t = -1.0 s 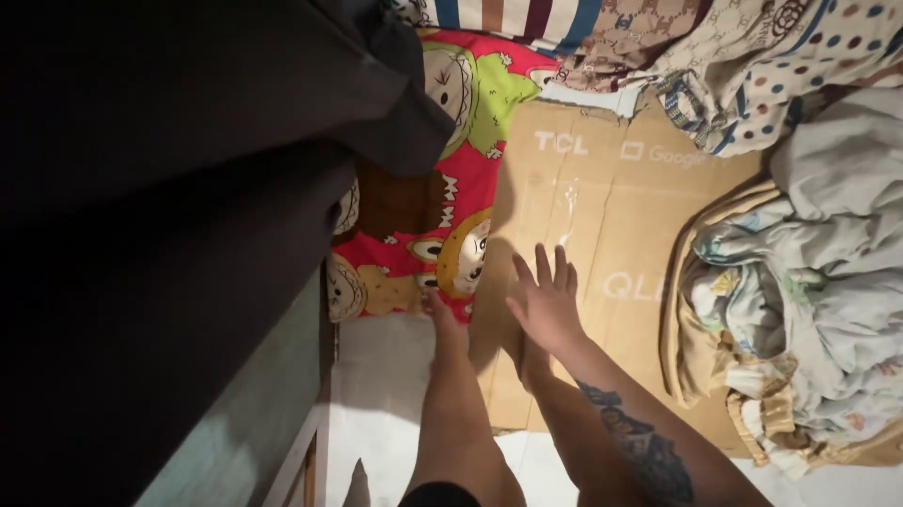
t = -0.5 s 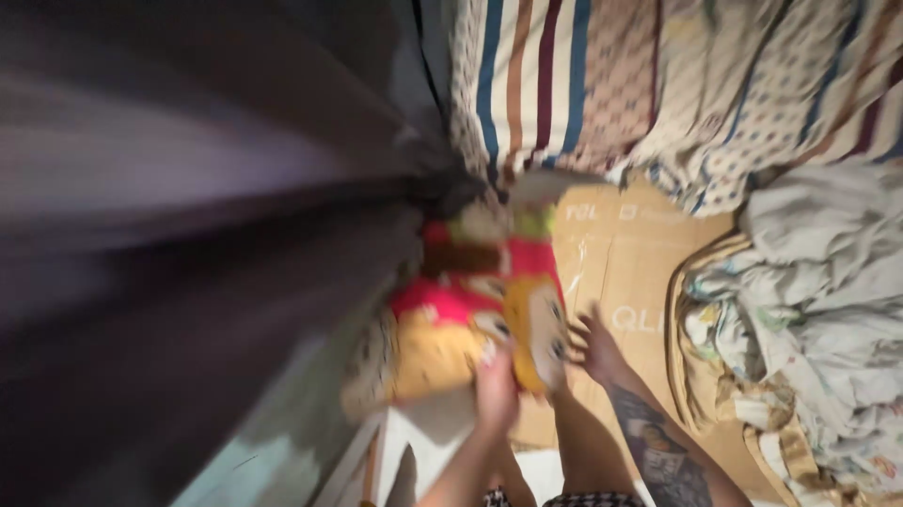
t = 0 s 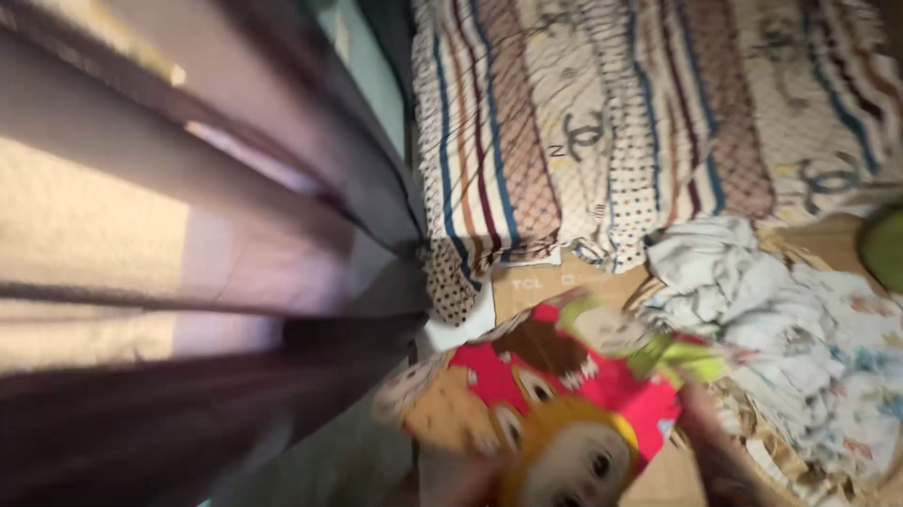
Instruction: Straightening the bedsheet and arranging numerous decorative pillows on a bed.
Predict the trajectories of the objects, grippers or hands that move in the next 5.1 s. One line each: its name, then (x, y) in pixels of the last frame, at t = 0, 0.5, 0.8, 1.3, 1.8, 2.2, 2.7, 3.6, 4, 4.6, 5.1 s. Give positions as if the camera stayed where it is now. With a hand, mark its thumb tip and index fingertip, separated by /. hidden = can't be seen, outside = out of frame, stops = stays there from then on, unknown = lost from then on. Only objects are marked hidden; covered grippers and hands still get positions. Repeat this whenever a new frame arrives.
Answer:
red cartoon-print pillow: (550, 394) outside (761, 268) (757, 72) outside outside outside outside outside outside hidden
left hand: (504, 442)/(514, 432) (634, 333)/(630, 315) (704, 235)/(695, 218) (686, 45)/(668, 57) outside outside outside outside outside outside outside
right hand: (670, 359)/(659, 355) outside (902, 289)/(874, 274) (889, 89)/(859, 90) outside outside outside outside outside outside outside

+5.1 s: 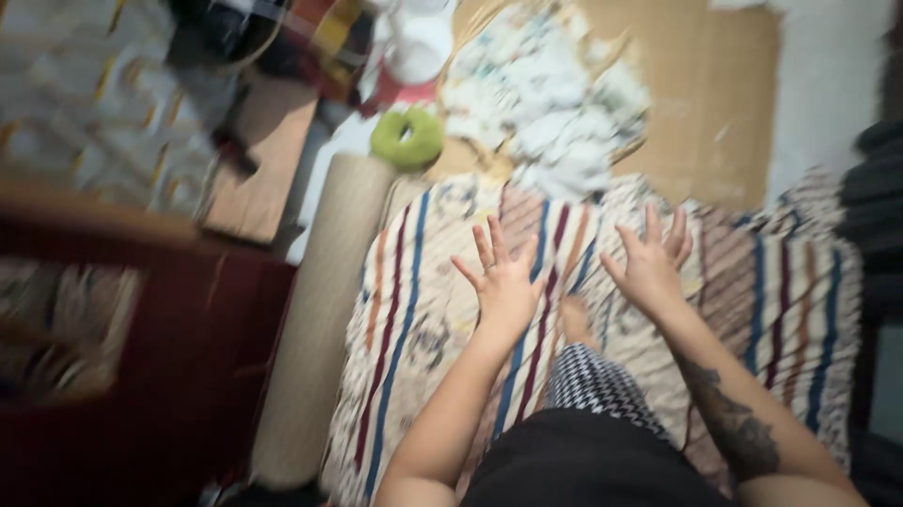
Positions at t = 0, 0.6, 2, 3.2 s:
left hand: (544, 284)/(530, 233) (575, 113)/(557, 66) (569, 30)/(538, 31) (452, 94)/(423, 94)
right hand: (600, 261)/(615, 231) (610, 120)/(622, 86) (568, 23)/(551, 9) (455, 111)/(433, 105)

